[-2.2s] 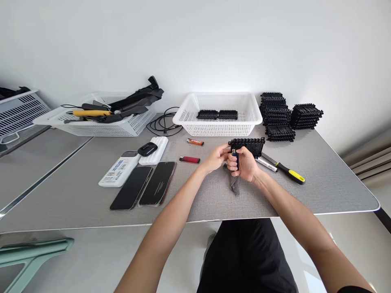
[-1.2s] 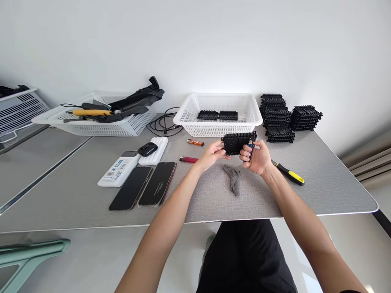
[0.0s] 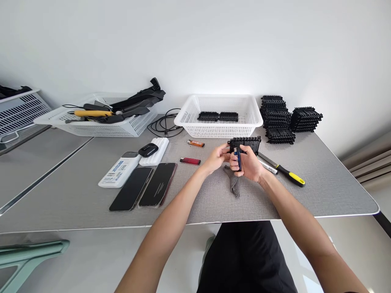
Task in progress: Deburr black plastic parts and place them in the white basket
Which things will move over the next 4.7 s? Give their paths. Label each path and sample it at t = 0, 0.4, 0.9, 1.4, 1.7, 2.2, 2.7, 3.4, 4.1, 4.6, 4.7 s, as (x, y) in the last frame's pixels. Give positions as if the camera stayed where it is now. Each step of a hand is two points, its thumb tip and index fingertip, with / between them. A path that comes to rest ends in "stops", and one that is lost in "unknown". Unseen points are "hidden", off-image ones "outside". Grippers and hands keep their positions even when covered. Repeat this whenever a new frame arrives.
black plastic plate with toothed edges: (245, 145) (236, 136) (237, 144) (234, 144) (239, 145) (243, 146) (241, 147) (242, 145) (234, 140) (241, 142) (239, 142)
blue lighter: (238, 159) (251, 149) (256, 148) (245, 153) (240, 159) (241, 159) (246, 155) (242, 156) (257, 147) (264, 146) (263, 145)
left hand: (234, 156)/(237, 144) (228, 149)/(226, 138) (232, 147)/(233, 142) (230, 149)/(229, 142) (231, 151)/(233, 144) (232, 154)/(237, 145) (232, 152)/(235, 145) (233, 153)/(235, 146) (230, 145)/(225, 140) (230, 147)/(230, 151) (229, 145)/(229, 150)
right hand: (237, 147)/(238, 158) (239, 146)/(247, 153) (245, 147)/(252, 151) (246, 143)/(243, 153) (237, 149)/(239, 159) (240, 151)/(240, 157) (247, 146)/(245, 153) (241, 144)/(240, 155) (243, 146)/(252, 149) (253, 143)/(259, 147) (255, 141)/(258, 146)

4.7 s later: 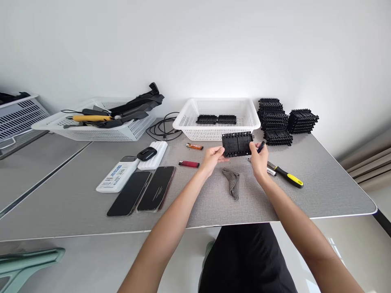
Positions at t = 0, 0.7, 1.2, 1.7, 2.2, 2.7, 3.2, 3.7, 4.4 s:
black plastic plate with toothed edges: (238, 144) (242, 146) (247, 149) (245, 148) (240, 147) (239, 146) (246, 148) (232, 139) (237, 148)
blue lighter: (261, 147) (236, 163) (238, 162) (240, 161) (249, 155) (251, 154) (240, 160) (251, 149) (254, 149)
left hand: (227, 148)/(228, 152) (229, 150)/(229, 146) (232, 153)/(234, 149) (232, 152)/(234, 148) (229, 150)/(229, 147) (228, 149)/(228, 146) (232, 152)/(234, 148) (225, 147)/(222, 144) (232, 151)/(233, 147)
right hand: (253, 144)/(256, 149) (234, 153)/(234, 163) (237, 153)/(238, 161) (241, 152)/(241, 159) (251, 147)/(251, 154) (252, 146)/(253, 153) (239, 152)/(240, 159) (238, 149)/(247, 153) (247, 152)/(252, 152)

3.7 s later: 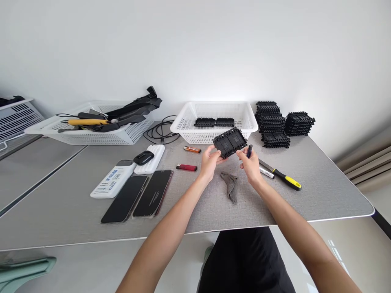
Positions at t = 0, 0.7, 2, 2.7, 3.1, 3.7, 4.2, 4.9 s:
black plastic plate with toothed edges: (230, 142) (235, 151) (239, 150) (240, 149) (238, 151) (228, 146) (219, 147) (233, 143)
blue lighter: (249, 152) (252, 152) (240, 163) (243, 162) (244, 160) (244, 160) (242, 165) (262, 151)
left hand: (223, 150)/(220, 147) (230, 154)/(231, 150) (233, 158)/(232, 155) (232, 159)/(233, 155) (232, 158)/(231, 155) (225, 152)/(224, 148) (219, 150)/(217, 142) (217, 146)/(219, 140)
right hand: (236, 152)/(245, 156) (245, 155)/(250, 155) (239, 153)/(240, 162) (243, 152)/(243, 160) (246, 150)/(245, 158) (242, 147)/(244, 158) (237, 149)/(240, 157) (248, 147)/(257, 155)

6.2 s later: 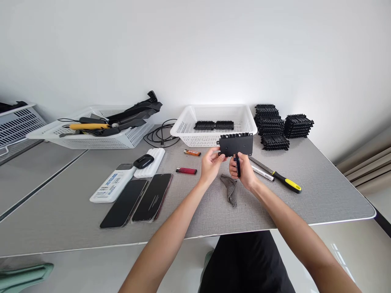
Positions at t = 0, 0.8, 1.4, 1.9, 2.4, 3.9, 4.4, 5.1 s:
black plastic plate with toothed edges: (236, 145) (244, 150) (234, 145) (235, 146) (224, 141) (226, 142) (230, 154) (230, 152)
blue lighter: (238, 165) (239, 170) (245, 166) (246, 165) (240, 154) (239, 169) stops
left hand: (226, 155)/(223, 150) (231, 159)/(228, 154) (225, 154)/(221, 150) (226, 155)/(221, 150) (217, 151)/(212, 147) (216, 151)/(212, 149) (217, 152)/(218, 152) (219, 151)/(214, 147)
right hand: (235, 154)/(236, 165) (236, 160)/(238, 167) (244, 154)/(245, 164) (245, 155)/(247, 163) (237, 153)/(234, 158) (239, 152)/(240, 158) (242, 154)/(242, 152) (244, 151)/(242, 155)

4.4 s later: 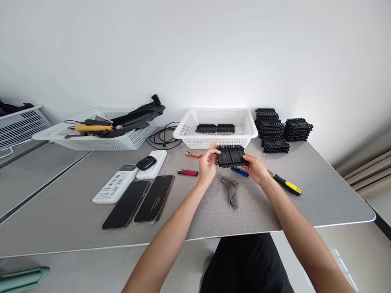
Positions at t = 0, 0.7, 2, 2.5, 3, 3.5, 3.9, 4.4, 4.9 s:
black plastic plate with toothed edges: (231, 156) (232, 155) (226, 154) (223, 152) (222, 153) (227, 155) (230, 159) stops
metal file with yellow and black handle: (278, 178) (278, 178) (272, 173) (268, 168) (259, 151) (250, 159) (245, 166) (247, 163) (248, 163)
left hand: (218, 154)/(220, 155) (220, 153)/(216, 149) (220, 153)/(215, 147) (217, 151)/(211, 147) (215, 151)/(209, 147) (221, 154)/(215, 148) (226, 158)/(220, 150) stops
right hand: (243, 156)/(243, 154) (245, 153)/(243, 158) (266, 171)/(268, 170) (263, 167)/(267, 168) (258, 152)/(262, 157) (244, 154)/(247, 162) (235, 160)/(243, 165) (238, 158)/(246, 163) (239, 157)/(247, 163)

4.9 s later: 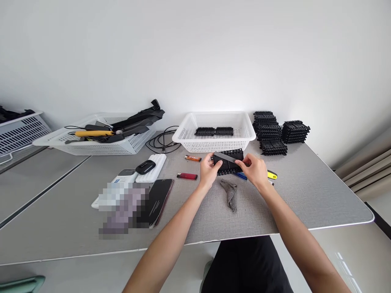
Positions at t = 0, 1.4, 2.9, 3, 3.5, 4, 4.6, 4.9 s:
metal file with yellow and black handle: (246, 165) (254, 160) (248, 163) (242, 166) (242, 166) (256, 159) stops
right hand: (237, 160)/(245, 166) (249, 155)/(251, 161) (241, 158)/(246, 164) (236, 161)/(241, 167) (235, 162)/(239, 167) (250, 152)/(253, 159) (240, 157)/(248, 155) (244, 157)/(245, 157)

